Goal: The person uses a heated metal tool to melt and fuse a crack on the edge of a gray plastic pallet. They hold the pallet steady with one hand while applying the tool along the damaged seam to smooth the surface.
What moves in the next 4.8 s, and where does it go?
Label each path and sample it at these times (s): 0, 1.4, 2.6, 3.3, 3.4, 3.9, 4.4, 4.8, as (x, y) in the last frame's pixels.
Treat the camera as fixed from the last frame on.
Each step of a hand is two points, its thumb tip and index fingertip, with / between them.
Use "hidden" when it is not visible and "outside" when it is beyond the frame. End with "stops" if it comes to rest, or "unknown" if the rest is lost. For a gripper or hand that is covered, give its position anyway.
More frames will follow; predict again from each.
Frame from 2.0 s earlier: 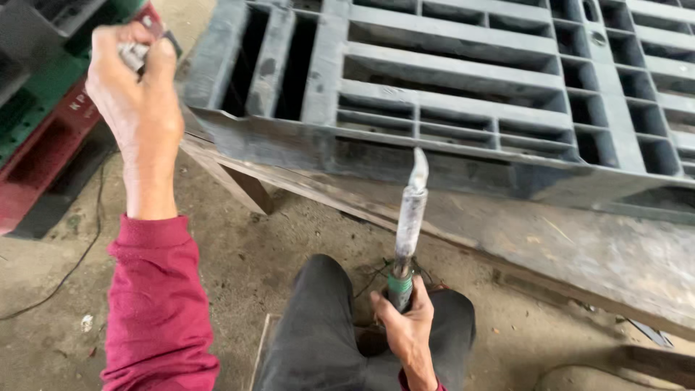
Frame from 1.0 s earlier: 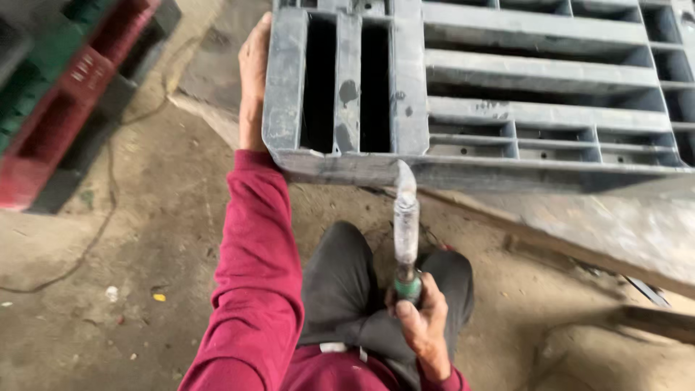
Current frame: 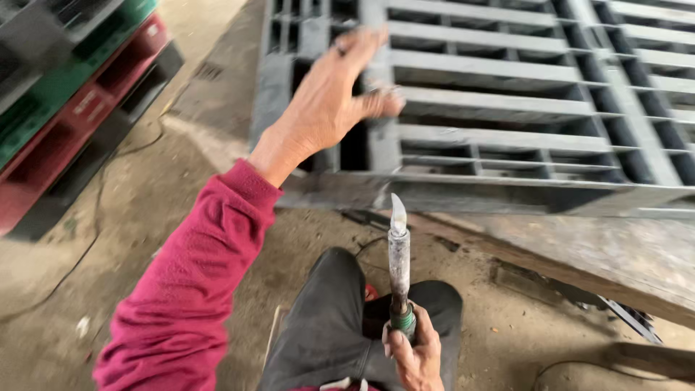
soldering iron with green handle: (400, 277) (354, 262) (357, 252) (334, 254) (334, 253) (331, 261) (327, 250) (325, 251)
small crumpled rag: (375, 85) (402, 97) stops
left hand: (397, 108)/(384, 30) (307, 193)/(302, 158) (315, 204)/(316, 199) (342, 338)/(326, 284) (343, 332)/(320, 283) (342, 323)/(322, 301) (336, 303)/(327, 299) (333, 298)/(318, 301)
right hand: (394, 331)/(398, 306) (355, 305)/(368, 288) (354, 296)/(357, 298) (327, 302)/(328, 294) (323, 305)/(330, 302) (361, 168)/(367, 156) (356, 170)/(366, 158) (355, 171)/(366, 158)

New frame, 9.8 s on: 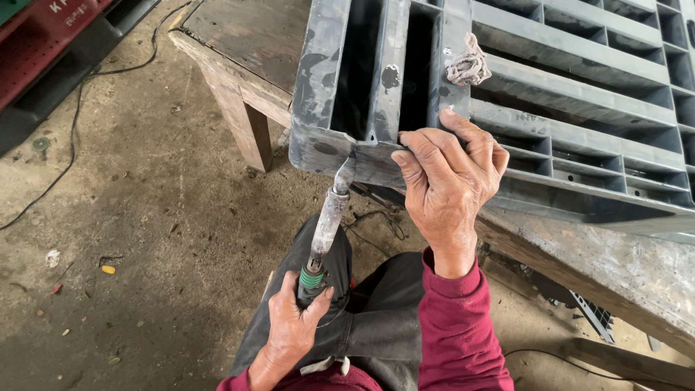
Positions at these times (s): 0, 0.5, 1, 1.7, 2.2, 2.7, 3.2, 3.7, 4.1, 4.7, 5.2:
soldering iron with green handle: (324, 237) (331, 237) (351, 233) (369, 232) (361, 233) (360, 232) (360, 241) (358, 235) stops
left hand: (328, 290)/(311, 289) (342, 291)/(320, 274) (331, 287)/(335, 273) (359, 182)/(287, 110) (362, 182)/(289, 116) (362, 178)/(289, 114) (366, 180)/(287, 111) (360, 179)/(289, 115) stops
right hand: (387, 148)/(405, 135) (361, 268)/(369, 232) (346, 294)/(341, 278) (378, 282)/(370, 277) (371, 281)/(362, 276) (369, 284)/(356, 284) (369, 288)/(361, 289) (366, 281)/(362, 284) (363, 279)/(358, 279) stops

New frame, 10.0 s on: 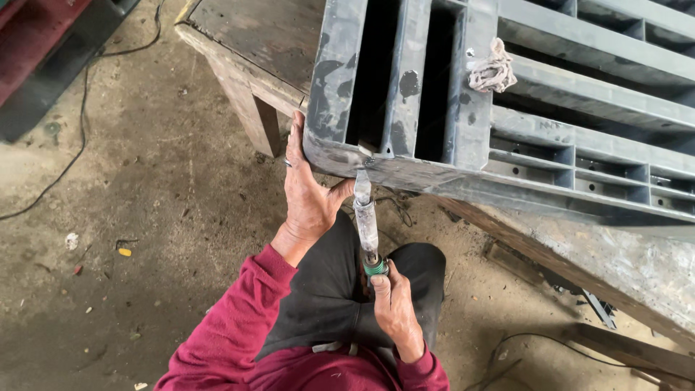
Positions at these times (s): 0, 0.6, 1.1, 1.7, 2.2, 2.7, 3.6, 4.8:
left hand: (367, 183)/(291, 121) (364, 183)/(287, 125) (365, 182)/(288, 126) (367, 186)/(290, 126) (368, 187)/(291, 125) (369, 186)/(291, 126) (367, 182)/(289, 125) (323, 133)/(330, 94)
right hand: (375, 275)/(370, 270) (372, 273)/(365, 271) (371, 274)/(363, 269) (374, 283)/(368, 283) (372, 276)/(365, 274) (364, 274)/(360, 268) (365, 273)/(358, 271) (366, 278)/(357, 278)

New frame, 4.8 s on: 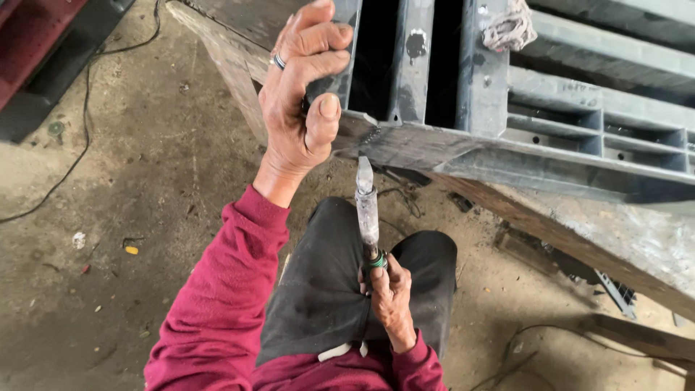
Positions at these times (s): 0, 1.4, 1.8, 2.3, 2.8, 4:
soldering iron with green handle: (369, 227) (347, 214) (347, 213) (352, 220) stops
left hand: (335, 102)/(340, 63) (341, 110)/(348, 69) (338, 111)/(346, 69) (339, 119)/(346, 76) (335, 121)/(343, 71) (344, 118)/(351, 72)
right hand: (377, 264)/(367, 265) (353, 253)/(342, 246) (353, 253)/(342, 248) (355, 257)/(351, 257) (357, 256)/(355, 260) (356, 255)/(348, 252)

